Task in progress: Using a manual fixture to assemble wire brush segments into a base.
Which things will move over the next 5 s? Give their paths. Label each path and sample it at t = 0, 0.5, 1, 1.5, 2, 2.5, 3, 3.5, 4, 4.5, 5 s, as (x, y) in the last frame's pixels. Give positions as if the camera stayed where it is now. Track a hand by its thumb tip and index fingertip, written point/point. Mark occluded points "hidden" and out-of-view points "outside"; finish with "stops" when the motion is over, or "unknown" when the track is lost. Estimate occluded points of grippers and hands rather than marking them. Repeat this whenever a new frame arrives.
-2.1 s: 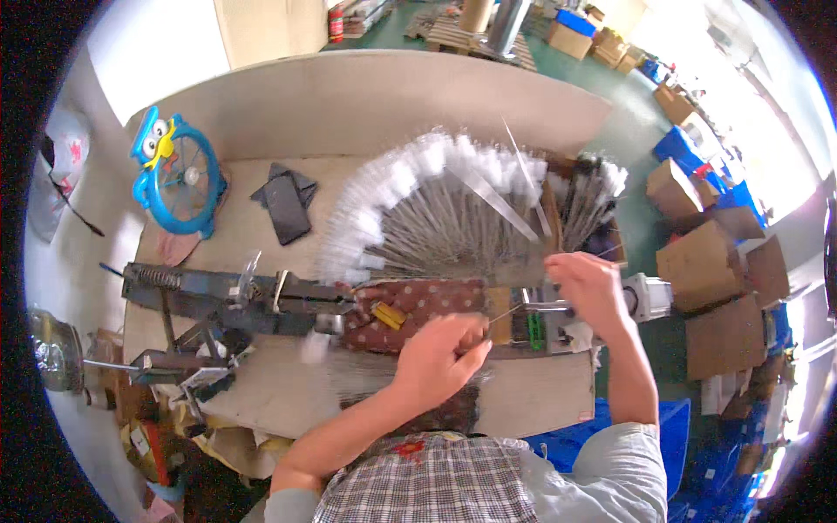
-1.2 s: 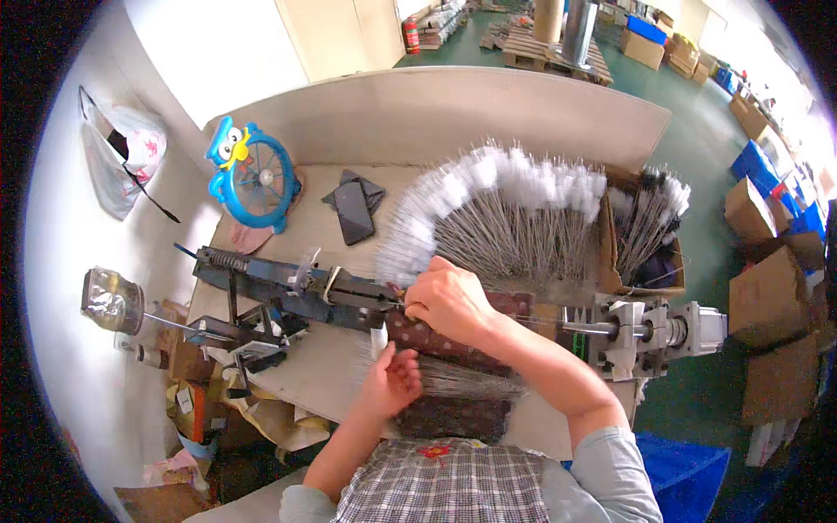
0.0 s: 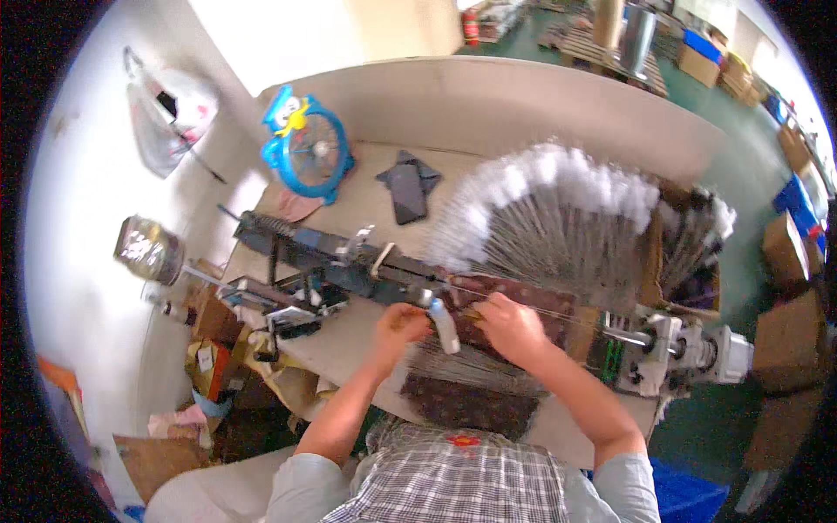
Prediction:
small slotted brass tool: (472, 315) (483, 324) (512, 295) (479, 280) (469, 287) (467, 289) (466, 287) (470, 285) (473, 288) (474, 289) (471, 304)
white bristle tuft: hidden (330, 311) (500, 303) (472, 286) (461, 290) (458, 291) (461, 290) (462, 287) (466, 293) (465, 291) (478, 293)
left hand: (423, 318)/(417, 311) (327, 312)/(333, 315) (499, 313)/(507, 315) (466, 296)/(474, 297) (446, 287)/(473, 292) (466, 299)/(468, 296) (464, 299)/(466, 297) (464, 296)/(469, 290) (462, 297)/(467, 290) (459, 294)/(474, 292) (438, 302)/(465, 293)
right hand: (478, 325)/(479, 315) (499, 331)/(490, 317) (526, 305)/(529, 291) (490, 285)/(498, 286) (478, 293)/(485, 287) (481, 310)/(477, 293) (477, 307)/(473, 287) (485, 304)/(487, 285) (481, 305)/(481, 284) (486, 307)/(487, 290) (508, 313)/(507, 300)

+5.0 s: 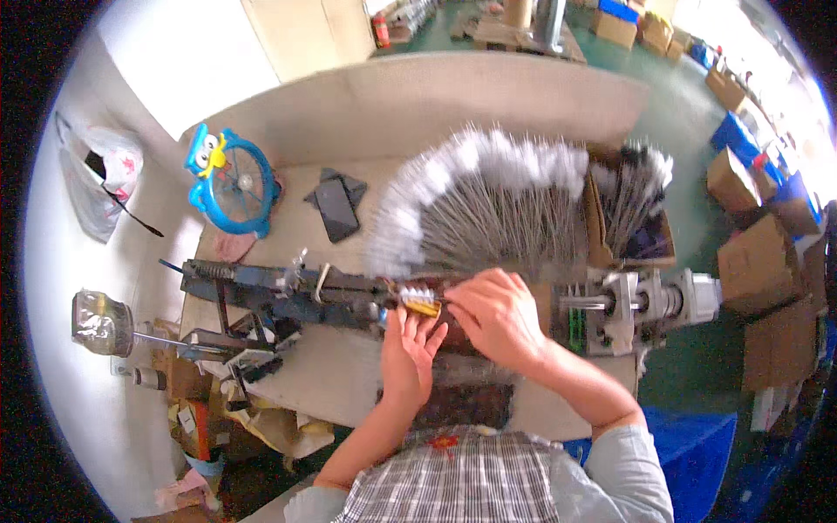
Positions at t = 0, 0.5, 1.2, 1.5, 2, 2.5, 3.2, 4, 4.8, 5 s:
white-wrapped lever handle: (383, 315) (383, 315) (407, 337) (345, 326) (338, 327) (338, 327) (399, 335) stops
small slotted brass tool: (421, 307) (430, 315) (430, 315) (430, 315) (430, 315) hidden hidden (435, 322) (458, 290) (468, 292)
folded wire brush stem: (487, 297) (487, 297) (487, 297) (487, 297) (548, 306) hidden hidden hidden hidden hidden
folded wire brush stem: hidden hidden (448, 360) (472, 366) (542, 258) (462, 296) (483, 297) (476, 296) stops
white bristle tuft: hidden hidden hidden hidden hidden hidden hidden hidden (368, 334) (447, 296)
left hand: (387, 312)/(413, 297) (222, 388)/(236, 386) (432, 338)/(423, 328) (323, 317)/(353, 332) (540, 311)/(543, 300) (464, 325)/(469, 305) (404, 327)/(406, 346) (361, 332)/(353, 331) (371, 344)/(376, 350) (444, 307)/(451, 309)
right hand: (458, 308)/(455, 296) (471, 373)/(473, 366) (513, 370)/(513, 362) (544, 374)/(539, 365) (623, 294)/(610, 276) (526, 306)/(527, 302) (402, 299)/(407, 296) (440, 330)/(437, 320) (471, 294)/(469, 280) (478, 302)/(479, 286)

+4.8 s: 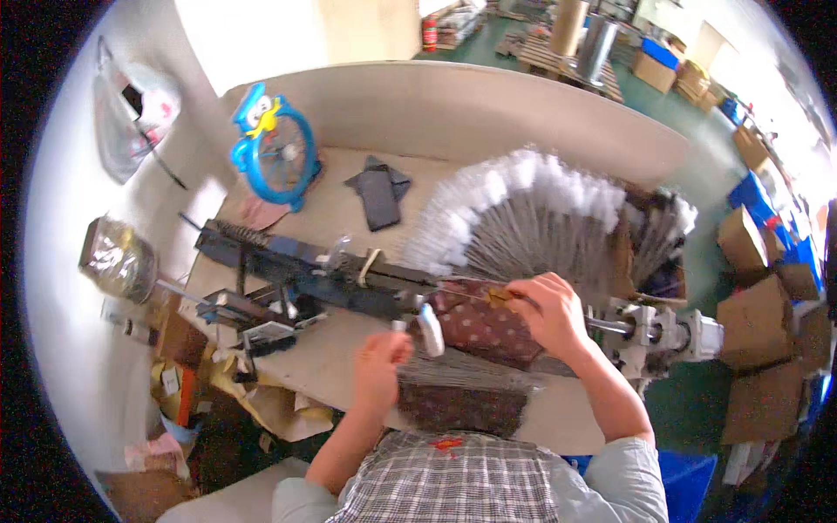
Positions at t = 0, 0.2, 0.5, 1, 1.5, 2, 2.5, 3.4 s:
small slotted brass tool: (500, 297) (507, 301) (512, 319) (465, 286) (461, 297) stops
white bristle tuft: (399, 327) (487, 302) (496, 301) (456, 287) (453, 293) (457, 293) stops
left hand: (401, 337)/(404, 344) (482, 312)/(487, 314) (491, 309)/(494, 308) (451, 297)/(456, 305) (430, 293)/(450, 292) (459, 300)/(458, 297) (452, 301)/(454, 297) (428, 296)/(451, 291)
right hand: (513, 303)/(513, 289) (518, 311)/(519, 296) (528, 324)/(526, 308) (473, 289)/(473, 281) (456, 307)/(462, 286) (484, 310)/(481, 296) (473, 311)/(471, 294) (496, 314)/(497, 300)

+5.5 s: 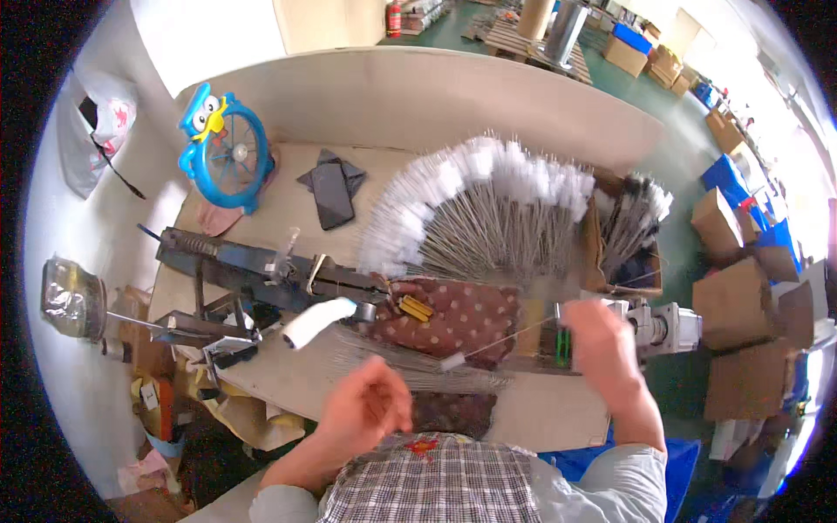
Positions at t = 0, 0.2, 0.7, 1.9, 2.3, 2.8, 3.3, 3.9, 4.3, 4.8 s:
white-wrapped lever handle: (318, 323) (318, 323) (318, 323) (399, 331) stops
small slotted brass tool: (416, 309) (416, 309) (416, 309) (416, 309) (416, 309) (418, 323) (458, 305) (444, 295) (418, 296) (418, 298)
folded wire brush stem: (504, 340) (533, 323) (457, 277) (458, 276) (440, 246) hidden hidden hidden hidden hidden
folded wire brush stem: hidden (528, 224) (481, 280) (483, 309) stops
white bristle tuft: (452, 362) (435, 336) (407, 294) (412, 294) hidden hidden hidden hidden hidden hidden
white bristle tuft: hidden hidden hidden hidden hidden (269, 329) (439, 309) (412, 296) stops
left hand: (372, 364)/(400, 381) (522, 346)/(521, 324) (489, 295)/(491, 282) (414, 328)/(409, 323) (322, 326)/(323, 327) (263, 332)/(272, 335) (435, 318)/(442, 317) (408, 305)/(415, 305) (404, 299)/(419, 309) (390, 299)/(412, 295)
right hand: (571, 331)/(564, 321) (591, 291)/(579, 273) (536, 320)/(536, 312) (450, 334)/(436, 319) (443, 269)/(445, 268) (430, 331)/(437, 320) (475, 305)/(473, 295) (461, 299)/(463, 289) (430, 292)/(430, 290) (420, 306)/(424, 283)

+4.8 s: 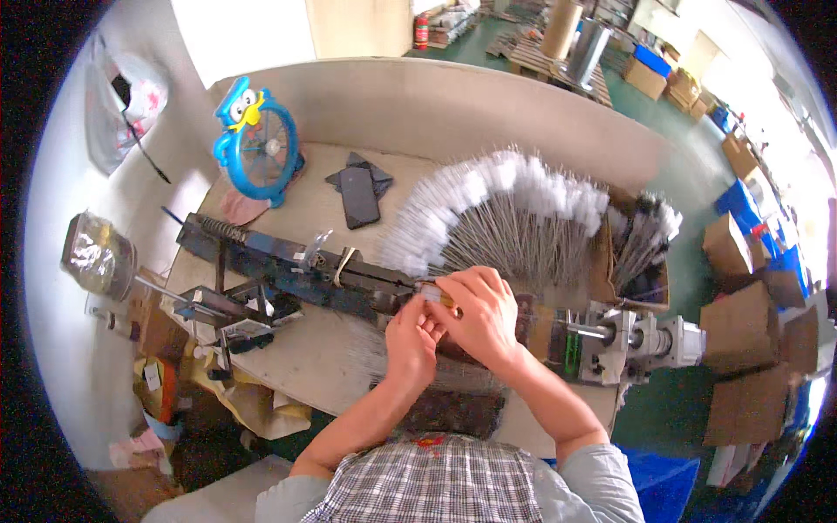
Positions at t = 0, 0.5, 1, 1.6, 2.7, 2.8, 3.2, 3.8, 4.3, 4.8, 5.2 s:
white-wrapped lever handle: (415, 329) (415, 329) (415, 329) (415, 329) (415, 329) (415, 329) (415, 329) (415, 329) (415, 329) (415, 329) (382, 321)
dark metal cutter lever: (225, 350) (225, 350) (225, 350) (225, 350) (205, 345) (206, 347) (227, 350) stops
folded wire brush stem: hidden hidden hidden hidden hidden hidden (455, 363) (502, 362) (542, 244) (552, 319) (498, 311)
white bristle tuft: (430, 293) (437, 295) (435, 296) (436, 294) (455, 300) (455, 300) (455, 300) (455, 300) (452, 301) hidden hidden
left hand: (410, 297)/(431, 294) (431, 299)/(435, 295) (427, 303)/(433, 294) (416, 296)/(430, 296) (191, 352)/(204, 356) (192, 354)/(206, 354) (345, 347)/(354, 342) (388, 339)/(417, 361) (545, 315)/(545, 310) (456, 354)/(455, 337) (361, 301)/(394, 315)
right hand: (439, 304)/(445, 282) (456, 310)/(456, 292) (450, 312)/(451, 289) (464, 308)/(468, 291) (485, 382)/(488, 375) (480, 383)/(484, 378) (509, 370)/(510, 366) (571, 378)/(567, 360) (582, 299)/(579, 295) (467, 310)/(469, 305) (417, 295)/(425, 294)

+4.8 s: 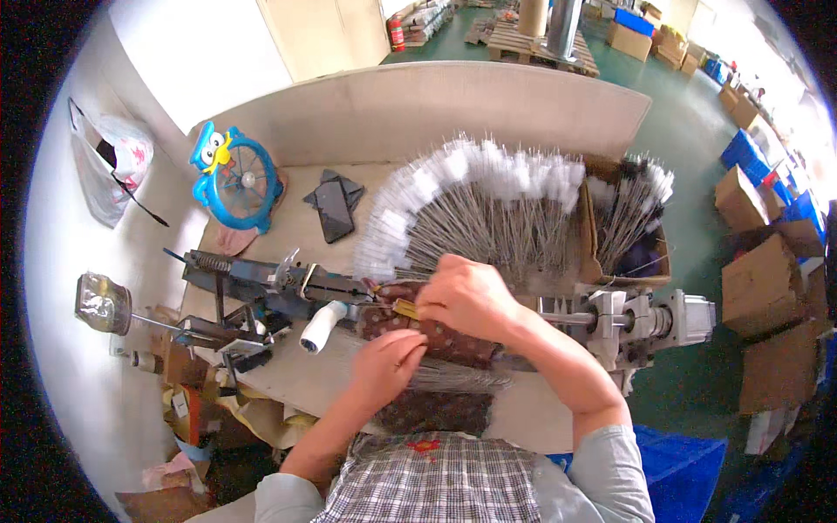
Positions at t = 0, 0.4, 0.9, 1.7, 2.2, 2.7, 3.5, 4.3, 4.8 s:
white-wrapped lever handle: (322, 327) (340, 331) (378, 337) (372, 332) (372, 332) (372, 332) hidden hidden hidden
small slotted brass tool: (407, 309) (407, 309) (407, 309) (408, 329) (430, 299) (455, 317) (401, 299) stops
folded wire brush stem: (523, 311) (468, 308) (457, 303) (457, 303) (457, 303) (457, 303) hidden hidden hidden
white bristle tuft: hidden hidden hidden (282, 335) (399, 323) (440, 299) (393, 297) (394, 296) (402, 300)
left hand: (428, 355)/(426, 339) (331, 313)/(366, 323) (398, 327)/(400, 327) (272, 339)/(283, 342) (395, 334)/(403, 335) (434, 307)/(441, 307) (368, 300)/(395, 296) (396, 304)/(395, 305) (387, 307)/(395, 303)
right hand: (426, 312)/(428, 306) (383, 302)/(391, 300) (423, 337)/(417, 328) (426, 328)/(411, 318) (451, 300)/(450, 286) (472, 319)/(467, 304) (400, 304)/(404, 291) (422, 311)/(414, 295) (411, 311)/(406, 286)

